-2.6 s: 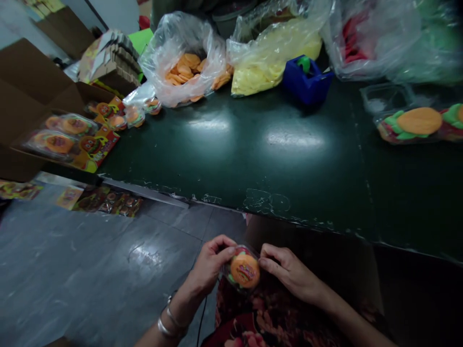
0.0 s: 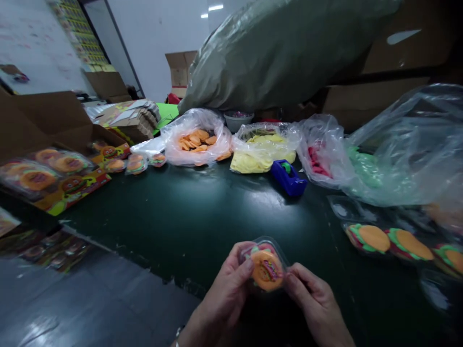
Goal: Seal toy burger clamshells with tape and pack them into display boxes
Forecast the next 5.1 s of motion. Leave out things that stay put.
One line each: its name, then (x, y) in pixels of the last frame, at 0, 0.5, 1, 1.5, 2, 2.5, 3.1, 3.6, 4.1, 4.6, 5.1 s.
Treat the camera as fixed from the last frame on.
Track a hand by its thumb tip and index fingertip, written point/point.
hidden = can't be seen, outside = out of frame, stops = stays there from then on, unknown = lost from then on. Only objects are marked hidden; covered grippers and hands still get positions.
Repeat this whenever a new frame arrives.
toy burger in clear clamshell: (265, 267) (295, 314) outside outside outside outside outside outside outside outside outside
left hand: (253, 260)/(256, 249) (279, 298)/(272, 292) outside outside outside outside outside outside outside outside outside
right hand: (284, 276)/(285, 293) (315, 329)/outside (292, 339)/outside (285, 342)/outside (268, 315)/(255, 292) (276, 317)/(254, 291) outside outside outside outside outside

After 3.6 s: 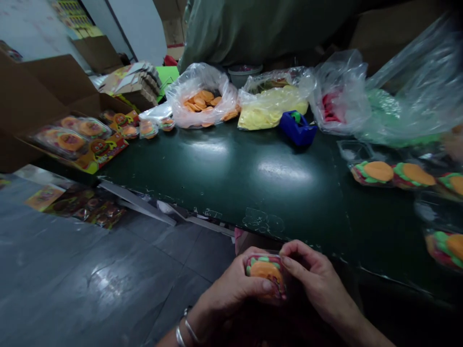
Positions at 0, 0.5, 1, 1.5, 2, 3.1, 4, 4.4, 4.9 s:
toy burger in clear clamshell: (265, 276) (281, 296) (290, 292) (281, 270) (272, 259) (268, 264) (268, 257) (268, 258) (264, 250)
left hand: (274, 287)/(272, 258) (272, 270)/(266, 271) (279, 265)/(276, 264) (288, 284)/(280, 254) (283, 256)/(275, 248) (273, 278)/(277, 260) (268, 258)/(271, 246) (275, 253)/(275, 245) (271, 252)/(273, 243)
right hand: (281, 258)/(284, 264) (302, 284)/(301, 282) (312, 297)/(306, 289) (303, 281)/(298, 278) (280, 227)/(276, 216) (279, 282)/(272, 241) (276, 282)/(283, 257) (270, 223)/(264, 212) (266, 223)/(254, 210)

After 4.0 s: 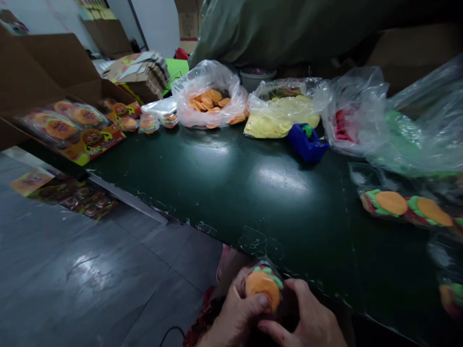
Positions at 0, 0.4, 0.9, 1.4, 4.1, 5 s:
toy burger in clear clamshell: (263, 288) (264, 292) (259, 280) (259, 304) (269, 207) (290, 230)
left hand: (265, 297)/(268, 276) (273, 290)/(272, 273) (269, 287)/(270, 271) (264, 320)/(266, 287) (263, 204)/(263, 197) (293, 229)/(273, 213)
right hand: (270, 318)/(280, 290) (269, 250)/(264, 235) (265, 247)/(252, 229) (274, 288)/(275, 254) (324, 135)/(322, 135) (328, 256)/(324, 273)

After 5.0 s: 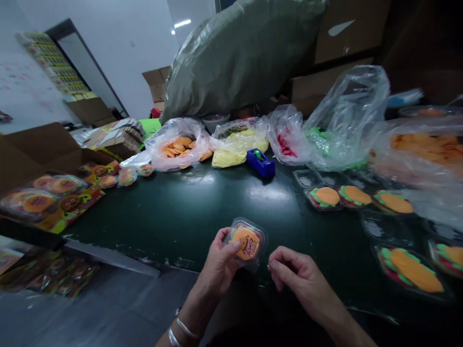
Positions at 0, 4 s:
toy burger in clear clamshell: (107, 181) (121, 172)
left hand: (243, 241)/(235, 232) (114, 195)/(125, 182)
right hand: (272, 256)/(276, 273) (123, 168)/(126, 170)

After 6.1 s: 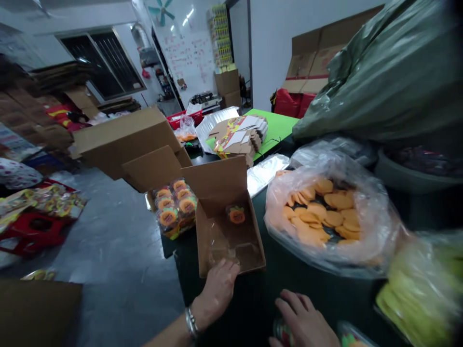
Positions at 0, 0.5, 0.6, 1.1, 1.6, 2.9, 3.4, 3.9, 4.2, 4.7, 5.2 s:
toy burger in clear clamshell: hidden hidden outside outside hidden (206, 275) (198, 302) stops
toy burger in clear clamshell: outside outside outside outside outside outside outside (268, 333) (245, 307) (234, 322) (235, 313)
open printed cardboard display box: (229, 229) (219, 298) (221, 314) stops
left hand: (234, 271)/(240, 278) outside outside outside unknown

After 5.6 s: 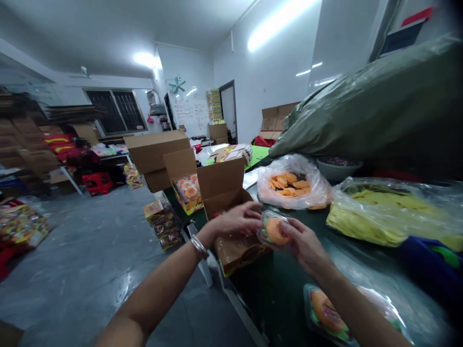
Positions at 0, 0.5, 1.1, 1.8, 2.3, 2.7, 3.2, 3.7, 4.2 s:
toy burger in clear clamshell: (246, 224) (245, 223) (240, 206) (245, 225) stops
toy burger in clear clamshell: (276, 230) (260, 271) (260, 270) (270, 277) (244, 277) (239, 269) (235, 248) (227, 227) (230, 232)
toy burger in clear clamshell: (328, 314) (328, 314) (328, 314) (328, 314) (328, 314) (328, 314) (328, 314) (328, 314) (320, 305)
left hand: (259, 224)/(260, 210) (245, 222)/(241, 216) (243, 211)/(241, 203) (242, 214)/(243, 211) (245, 277)/(248, 257) (230, 246)/(244, 253) (229, 250)/(230, 231) (231, 224)/(230, 220) (235, 225)/(234, 219)
right hand: (279, 222)/(277, 220) (254, 264)/(252, 241) (255, 264)/(251, 244) (264, 271)/(262, 242) (251, 284)/(250, 261) (245, 279)/(247, 260) (237, 268)/(243, 255) (303, 317)/(297, 301) (325, 325)/(305, 281)

